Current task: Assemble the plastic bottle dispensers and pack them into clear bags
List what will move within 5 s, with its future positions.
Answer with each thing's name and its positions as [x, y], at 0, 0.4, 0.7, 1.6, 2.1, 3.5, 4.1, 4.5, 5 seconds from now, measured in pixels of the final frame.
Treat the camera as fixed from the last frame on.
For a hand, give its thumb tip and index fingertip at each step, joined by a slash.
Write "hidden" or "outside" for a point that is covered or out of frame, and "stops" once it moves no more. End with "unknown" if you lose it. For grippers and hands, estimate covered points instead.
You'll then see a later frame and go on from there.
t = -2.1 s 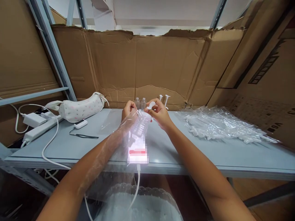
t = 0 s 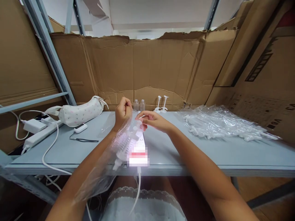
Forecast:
assembled syringe-style bottle dispenser: [125, 147] [124, 154] [125, 150] [153, 119] [170, 102] [158, 129] stops
clear plastic bag: [113, 157] [119, 156] [124, 146] [148, 110] [171, 96] [153, 130] [153, 130] stops
small white nozzle tip: hidden hidden hidden hidden hidden [125, 107] [123, 108] [123, 109] [125, 116]
left hand: [131, 105]/[129, 107] [128, 98]/[128, 99] [126, 81]/[127, 85] unknown
right hand: [139, 119]/[139, 122] [146, 110]/[139, 114] [154, 110]/[142, 100] [156, 109]/[147, 113] [175, 92]/[166, 97] [150, 125]/[151, 123] [148, 128]/[149, 128] stops

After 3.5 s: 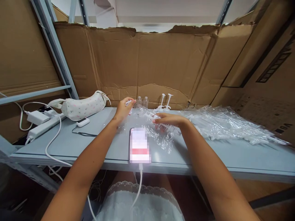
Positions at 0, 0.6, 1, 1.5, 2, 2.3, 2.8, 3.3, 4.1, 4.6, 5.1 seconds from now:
assembled syringe-style bottle dispenser: [161, 126] [161, 127] [161, 127] [160, 128] [159, 129] [159, 129] [160, 128] [161, 127] [160, 126] [157, 118] [158, 124]
clear plastic bag: [156, 128] [155, 128] [155, 129] [156, 130] [155, 131] [155, 131] [155, 130] [155, 129] [154, 125] [151, 114] [153, 121]
small white nozzle tip: [129, 103] [126, 103] [126, 105] [127, 112] [129, 110] [129, 110] [130, 110] [130, 110] [132, 117] hidden hidden
left hand: [135, 101]/[134, 103] [131, 102]/[131, 104] [133, 103]/[132, 105] [131, 104]/[131, 105] [131, 103]/[131, 105] [129, 102]/[129, 104] [131, 105]/[131, 105] [133, 104]/[134, 105] [128, 98]/[131, 105] [121, 126]/[120, 122] [122, 102]/[121, 102]
right hand: [153, 122]/[154, 120] [151, 125]/[152, 125] [151, 125]/[151, 125] [151, 127]/[151, 126] [150, 128]/[150, 127] [150, 127]/[151, 127] [151, 126]/[151, 126] [151, 125]/[151, 125] [151, 123]/[153, 123] [152, 114]/[152, 114] [150, 121]/[152, 121]

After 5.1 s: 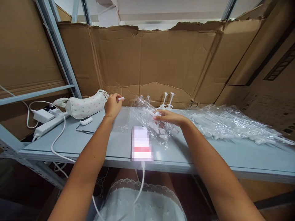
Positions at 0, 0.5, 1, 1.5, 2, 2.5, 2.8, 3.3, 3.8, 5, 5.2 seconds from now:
assembled syringe-style bottle dispenser: [160, 123] [164, 114] [165, 119] [163, 123] [157, 120] [158, 130] [157, 133] [157, 132] [155, 132] [151, 123] [152, 123]
clear plastic bag: [155, 120] [159, 109] [158, 116] [157, 120] [152, 114] [154, 124] [153, 126] [153, 127] [152, 128] [148, 118] [149, 118]
small white nozzle tip: [121, 99] [126, 101] [130, 104] [135, 106] hidden hidden hidden hidden hidden hidden hidden
left hand: [124, 101]/[123, 101] [131, 105]/[132, 104] unknown
right hand: [152, 119]/[154, 119] [160, 109]/[160, 110] [158, 114]/[158, 116] [155, 118]/[156, 119] [155, 113]/[151, 114] [156, 106]/[154, 108] [155, 107]/[154, 109] [159, 105]/[156, 100] [156, 107]/[155, 106] [151, 113]/[147, 109] [147, 118]/[144, 112]

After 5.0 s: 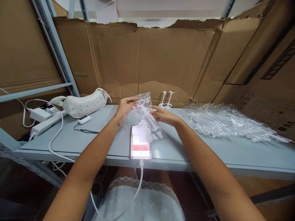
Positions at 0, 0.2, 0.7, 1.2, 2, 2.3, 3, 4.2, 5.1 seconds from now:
assembled syringe-style bottle dispenser: [150, 122] [151, 122] [188, 116] [198, 121] hidden hidden hidden hidden hidden
clear plastic bag: [147, 117] [147, 117] [185, 110] [195, 116] hidden hidden hidden hidden hidden
clear ribbed plastic bottle: [146, 100] [146, 100] [146, 100] [146, 100] [146, 100] [145, 100] [145, 100] [149, 111] [151, 112]
left hand: [137, 102]/[139, 100] [137, 101]/[139, 98] [134, 98]/[135, 96] [136, 101]/[136, 98] [139, 114]/[141, 113] [139, 115]/[144, 110] [134, 112]/[139, 109] [145, 109]/[142, 110] [148, 108]/[145, 113]
right hand: [149, 111]/[146, 108] [146, 117]/[143, 111] [182, 107]/[189, 101] [192, 118]/[198, 110] [150, 104]/[153, 98] [144, 102]/[149, 95] [147, 106]/[147, 96] [152, 104]/[152, 109] [151, 113]/[150, 111]

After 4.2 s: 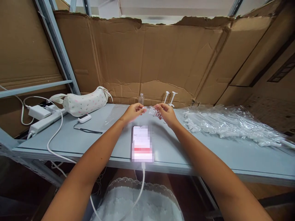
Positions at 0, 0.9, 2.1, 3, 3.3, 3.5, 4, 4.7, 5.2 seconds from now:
clear ribbed plastic bottle: [153, 112] [156, 113] [159, 112] [160, 111] [159, 111] [159, 111] [163, 112] stops
white bottle cap: [144, 110] [145, 112] [147, 112] [148, 111] [146, 111] [147, 111] [148, 110] [151, 113] [150, 112]
left hand: [147, 109]/[145, 110] [151, 108]/[148, 114] [152, 108]/[149, 114] [152, 106]/[148, 111] [149, 105]/[147, 111] [149, 106]/[148, 111] [154, 110]/[150, 109] [155, 117]/[155, 110] [150, 116]/[152, 112]
right hand: [155, 104]/[155, 109] [154, 113]/[153, 111] [161, 107]/[162, 110] [166, 103]/[164, 108] [163, 108]/[160, 110] [162, 109]/[159, 111] [165, 105]/[163, 108] stops

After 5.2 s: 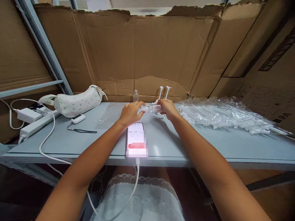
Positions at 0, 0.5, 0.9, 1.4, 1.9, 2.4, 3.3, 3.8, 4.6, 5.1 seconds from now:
clear ribbed plastic bottle: [154, 108] [154, 109] [154, 109] [152, 110] [152, 109] [151, 108] [145, 104] stops
left hand: [144, 112]/[145, 108] [146, 113]/[144, 113] [146, 109]/[144, 116] [146, 114]/[143, 113] [146, 113]/[143, 114] [145, 113]/[144, 114] [138, 109]/[139, 105] [134, 108]/[136, 108] [143, 111]/[139, 103] [141, 112]/[137, 105]
right hand: [157, 101]/[158, 104] [157, 101]/[158, 104] [156, 101]/[157, 105] [156, 101]/[155, 105] [155, 100]/[155, 105] [156, 96]/[156, 103] [148, 100]/[150, 97] [147, 104]/[148, 101] [148, 98]/[148, 97] [162, 97]/[163, 94]

